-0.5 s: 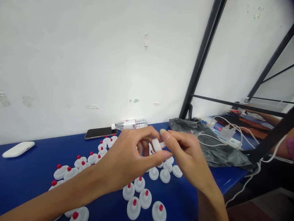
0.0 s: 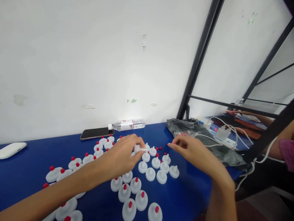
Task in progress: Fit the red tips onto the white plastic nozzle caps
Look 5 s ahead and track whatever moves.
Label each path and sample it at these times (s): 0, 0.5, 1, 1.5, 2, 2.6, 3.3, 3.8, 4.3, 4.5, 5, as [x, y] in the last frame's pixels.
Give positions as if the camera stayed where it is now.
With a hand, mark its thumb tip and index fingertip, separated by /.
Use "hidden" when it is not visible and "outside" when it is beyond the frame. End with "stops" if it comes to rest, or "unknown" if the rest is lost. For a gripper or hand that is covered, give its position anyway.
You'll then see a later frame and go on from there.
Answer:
white plastic nozzle cap: [139, 149] [135, 157] [137, 162] [135, 163] stops
white plastic nozzle cap: [155, 213] [155, 213] [152, 207] [150, 154] [146, 144] [141, 153] [147, 151] [179, 162] [173, 163] stops
white plastic nozzle cap: [136, 185] [136, 185] [136, 185] [136, 185] [136, 185] [136, 185] [136, 185] [136, 185] [145, 170] [150, 157] [159, 146]
small red tip: [157, 209] [157, 209] [156, 176] [155, 148] hidden hidden hidden hidden hidden hidden hidden
small red tip: [136, 180] [136, 180] [136, 180] [136, 180] [136, 180] [136, 180] [136, 180] hidden hidden hidden [172, 141]
left hand: [144, 149]/[143, 150] [139, 157]/[140, 159] [131, 160]/[135, 162] [139, 149]/[142, 152] [152, 150]/[155, 142] [153, 135]/[149, 171] [158, 156]/[153, 138] [146, 169]/[146, 168] [145, 163]/[145, 169] [154, 149]/[154, 153] [162, 141]/[167, 138]
right hand: [170, 143]/[174, 150] [163, 152]/[162, 153] [157, 199]/[149, 202] [154, 150]/[154, 153] [151, 139]/[161, 159] [200, 122]/[209, 147] [154, 144]/[152, 147] [179, 153]/[179, 159] [156, 162]/[153, 156] [144, 164]/[144, 162] [152, 157]/[149, 136]

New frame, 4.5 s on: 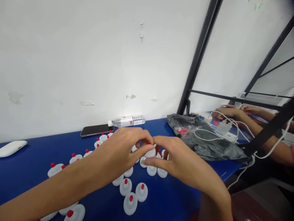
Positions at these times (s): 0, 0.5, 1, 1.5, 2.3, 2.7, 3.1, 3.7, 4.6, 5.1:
white plastic nozzle cap: [150, 152] [158, 141] [153, 139] [151, 143] [140, 141] [146, 146] [174, 150] [169, 150] hidden hidden
white plastic nozzle cap: [142, 192] [142, 192] [142, 192] [142, 192] [142, 192] [142, 192] [142, 192] [144, 183] [146, 147] [156, 149]
small red tip: [142, 187] [142, 187] [142, 187] [142, 187] [142, 187] [142, 187] [142, 187] hidden hidden [161, 144]
left hand: [154, 144]/[154, 149] [162, 136]/[167, 133] [163, 144]/[162, 135] [166, 156]/[156, 146] [147, 142]/[147, 136] [157, 148]/[155, 132] [152, 186]/[148, 182] [144, 184]/[145, 188] [146, 153]/[150, 148] [167, 156]/[163, 169]
right hand: [143, 160]/[144, 157] [151, 152]/[148, 131] [155, 128]/[169, 147] [157, 127]/[166, 155] [159, 137]/[159, 143] [150, 141]/[149, 146] [173, 144]/[174, 148] [169, 141]/[170, 149] [148, 142]/[161, 158] [158, 129]/[175, 154]

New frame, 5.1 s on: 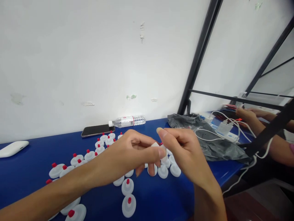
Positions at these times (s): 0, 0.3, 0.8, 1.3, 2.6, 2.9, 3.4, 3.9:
white plastic nozzle cap: [156, 149] [153, 141] [142, 143] [149, 142] [141, 127] [141, 133] [141, 140] [141, 142]
small red tip: [161, 144] [161, 141] [159, 135] hidden hidden hidden hidden hidden
left hand: [168, 156]/[164, 169] [157, 151]/[146, 158] [150, 150]/[143, 159] [153, 147]/[150, 148] [152, 132]/[146, 136] [149, 134]/[147, 130] [147, 141]/[147, 136] [149, 135]/[148, 130]
right hand: [158, 129]/[175, 154] [161, 124]/[175, 147] [181, 114]/[189, 141] [153, 125]/[169, 146] [157, 140]/[160, 145] [157, 139]/[159, 145] [162, 132]/[160, 138] [164, 131]/[162, 137]

